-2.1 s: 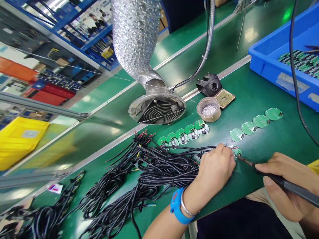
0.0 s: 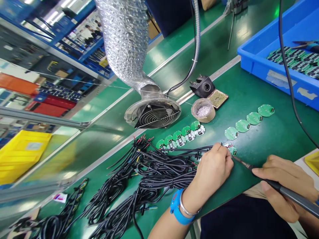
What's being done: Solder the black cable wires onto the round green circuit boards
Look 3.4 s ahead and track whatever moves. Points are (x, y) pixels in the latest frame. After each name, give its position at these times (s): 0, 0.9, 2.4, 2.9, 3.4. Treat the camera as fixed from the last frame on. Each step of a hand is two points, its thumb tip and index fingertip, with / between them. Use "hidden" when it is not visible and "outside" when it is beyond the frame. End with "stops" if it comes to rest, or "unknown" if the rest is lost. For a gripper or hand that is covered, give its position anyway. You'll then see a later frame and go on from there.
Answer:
soldering iron: (277, 186) (241, 127) hidden hidden (208, 176)
large bundle of black cables with boards: (163, 173) (158, 170) hidden outside outside
strip of four round green circuit boards: (249, 121) (249, 121) hidden hidden (206, 169)
left hand: (226, 157)/(228, 160) (224, 174)/(216, 146) unknown
right hand: (264, 180)/(254, 175) (220, 122)/(212, 115) unknown

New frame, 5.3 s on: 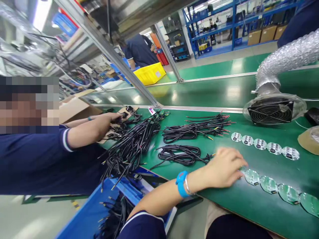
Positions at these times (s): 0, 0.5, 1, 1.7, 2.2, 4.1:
soldering iron: hidden hidden hidden outside (289, 195) (318, 207)
small bundle of black cables: (182, 155) (182, 155) (197, 153) (203, 152) (204, 151) (201, 152)
left hand: (242, 172)/(243, 163) (213, 119)/(214, 115) (220, 131)/(221, 131) (253, 163)/(251, 166) (259, 168)/(256, 173) (257, 184)/(254, 186)

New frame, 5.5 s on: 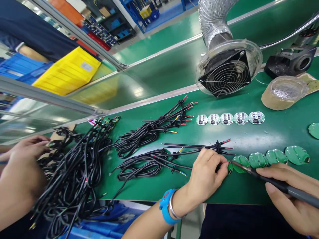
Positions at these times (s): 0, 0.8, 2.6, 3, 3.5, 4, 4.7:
soldering iron: (279, 184) (279, 184) (287, 181) (289, 174) (296, 173) (300, 180) (312, 179)
small bundle of black cables: (155, 162) (155, 162) (154, 163) (153, 163) (159, 163) (163, 160) (169, 161)
left hand: (225, 162)/(226, 165) (225, 161)/(226, 165) (228, 167)/(230, 169) (226, 152)/(226, 148) (241, 164)/(243, 160) (241, 162)/(244, 161) (244, 167)/(250, 170)
right hand: (267, 180)/(258, 173) (275, 184)/(266, 177) (285, 183)/(278, 175) (284, 176)/(280, 167) (291, 174)/(287, 165) (295, 181)/(287, 172) (288, 173)/(283, 160)

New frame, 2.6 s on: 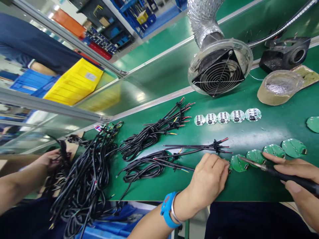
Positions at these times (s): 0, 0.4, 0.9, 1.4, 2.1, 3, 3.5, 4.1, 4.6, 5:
soldering iron: (284, 177) (286, 170) (292, 169) (298, 175) (308, 174) (304, 177) (300, 179) (302, 182) (304, 182) (306, 183)
small bundle of black cables: (155, 164) (152, 165) (157, 164) (162, 161) (166, 162) (161, 163) stops
left hand: (227, 165)/(228, 167) (223, 150)/(223, 146) (238, 162)/(240, 158) (239, 159)/(242, 158) (241, 165)/(246, 167) (238, 158)/(240, 160) (239, 158)/(239, 160) (239, 158)/(240, 160) (241, 160)/(240, 164) (239, 159)/(238, 163)
right hand: (283, 179)/(275, 171) (281, 172)/(277, 162) (288, 170)/(283, 161) (292, 176)/(285, 167) (285, 169)/(279, 156) (287, 171)/(282, 156) (290, 175)/(280, 169) (297, 180)/(287, 174) (292, 179)/(283, 173) (293, 178)/(283, 174)

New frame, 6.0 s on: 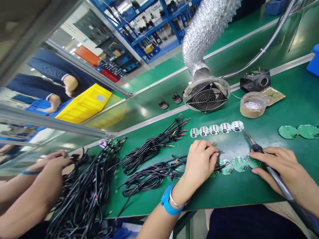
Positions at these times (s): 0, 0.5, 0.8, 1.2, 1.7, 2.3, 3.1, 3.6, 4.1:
soldering iron: (274, 175) (270, 170) (269, 160) (275, 173) (286, 178) stops
small bundle of black cables: (155, 176) (178, 167) (234, 154) (160, 173) stops
left hand: (217, 154)/(219, 152) (238, 156)/(238, 170) unknown
right hand: (255, 168)/(250, 156) (250, 161)/(246, 154) (251, 159)/(248, 147) (255, 162)/(251, 150) (272, 175)/(263, 166) (271, 175)/(262, 166) (272, 173)/(263, 165) (276, 173)/(269, 165) (274, 176)/(268, 169)

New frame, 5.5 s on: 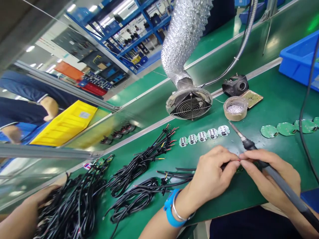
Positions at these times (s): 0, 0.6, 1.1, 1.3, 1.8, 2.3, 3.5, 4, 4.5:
soldering iron: (272, 171) (284, 171) (286, 175) (286, 175) (290, 175) (290, 176) hidden hidden (267, 166)
strip of five round green circuit boards: hidden (239, 164) (239, 164) (239, 164) (239, 164) (239, 164) (239, 164) (239, 164) (221, 171)
left hand: (235, 161)/(240, 163) (236, 162)/(238, 165) (235, 161)/(234, 163) (235, 160)/(235, 163) (235, 160)/(235, 163) (238, 163)/(237, 166) (244, 167)/(239, 169) (174, 148)/(177, 144) (142, 138)/(148, 139)
right hand: (247, 162)/(246, 156) (263, 162)/(259, 151) (275, 171)/(267, 167) (275, 172)/(268, 167) (281, 170)/(274, 165) (280, 171)/(275, 168) unknown

